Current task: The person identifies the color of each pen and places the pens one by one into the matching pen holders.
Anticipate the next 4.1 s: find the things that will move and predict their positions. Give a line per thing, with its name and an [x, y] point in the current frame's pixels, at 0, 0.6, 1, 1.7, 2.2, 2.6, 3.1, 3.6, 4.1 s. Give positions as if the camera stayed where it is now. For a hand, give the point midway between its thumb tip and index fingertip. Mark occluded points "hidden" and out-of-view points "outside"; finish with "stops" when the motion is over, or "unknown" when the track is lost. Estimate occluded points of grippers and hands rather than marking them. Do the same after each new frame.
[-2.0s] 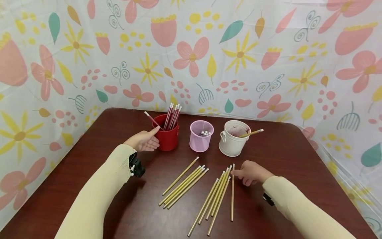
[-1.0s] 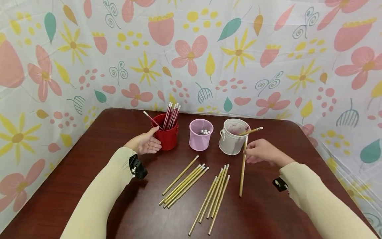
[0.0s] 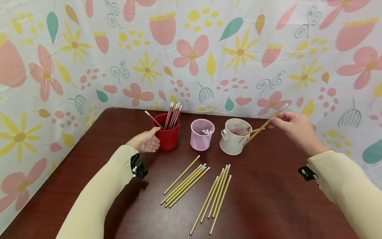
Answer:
yellow pencil with white tip: [266, 124] [271, 103] [262, 107] [256, 124] [255, 128] stops
right hand: [275, 121] [279, 100] [271, 105] [268, 122] [265, 127] [260, 131] [261, 136] [242, 177] [237, 184]

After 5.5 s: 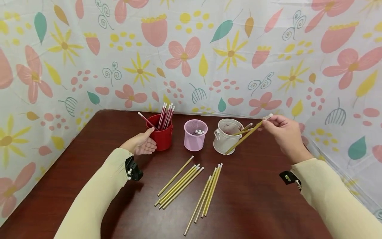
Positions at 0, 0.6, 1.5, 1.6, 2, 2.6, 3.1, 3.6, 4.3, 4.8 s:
yellow pencil with white tip: [249, 133] [260, 108] [244, 124] [242, 126] [242, 125] [242, 130] stops
right hand: [266, 123] [283, 98] [256, 119] [255, 121] [253, 121] [252, 129] [250, 133] [252, 140] [229, 173] [226, 177]

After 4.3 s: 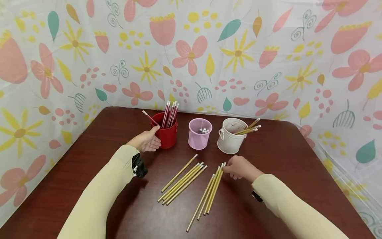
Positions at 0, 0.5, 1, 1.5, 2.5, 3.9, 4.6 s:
yellow pencil with white tip: [217, 188] [216, 188] [217, 189] [219, 188] [228, 160] [253, 110] [277, 111]
right hand: [233, 172] [230, 177] [227, 178] [227, 179] [233, 154] [264, 106] [289, 107]

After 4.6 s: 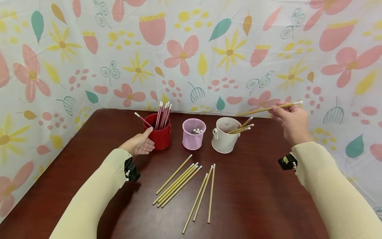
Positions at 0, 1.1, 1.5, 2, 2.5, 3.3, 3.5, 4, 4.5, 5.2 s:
yellow pencil with white tip: [269, 109] [249, 121] [246, 123] [243, 126] [241, 128] stops
yellow pencil with white tip: [212, 193] [212, 193] [212, 193] [212, 193] [212, 193] [212, 193] [212, 193] [212, 193] [211, 193] [218, 184]
right hand: [281, 106] [258, 118] [254, 121] [250, 126] [250, 125] [250, 135] [237, 154] [222, 174] [220, 177] [219, 169]

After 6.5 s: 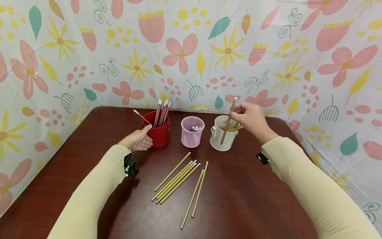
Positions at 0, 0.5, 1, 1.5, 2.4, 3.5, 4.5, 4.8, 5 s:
yellow pencil with white tip: [229, 121] [236, 101] [242, 98] [240, 113] [242, 119] stops
right hand: [239, 114] [247, 96] [253, 93] [253, 108] [252, 116] [254, 122] [225, 161] [215, 176] [212, 178]

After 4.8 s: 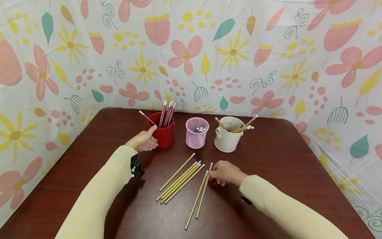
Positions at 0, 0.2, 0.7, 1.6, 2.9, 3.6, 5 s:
yellow pencil with white tip: [204, 191] [204, 190] [203, 188] [204, 186] [215, 159] [239, 121] [253, 120]
yellow pencil with white tip: [196, 200] [196, 200] [199, 200] [202, 200] [205, 201] stops
right hand: [219, 177] [216, 180] [212, 178] [209, 178] [222, 153] [245, 119] [261, 117]

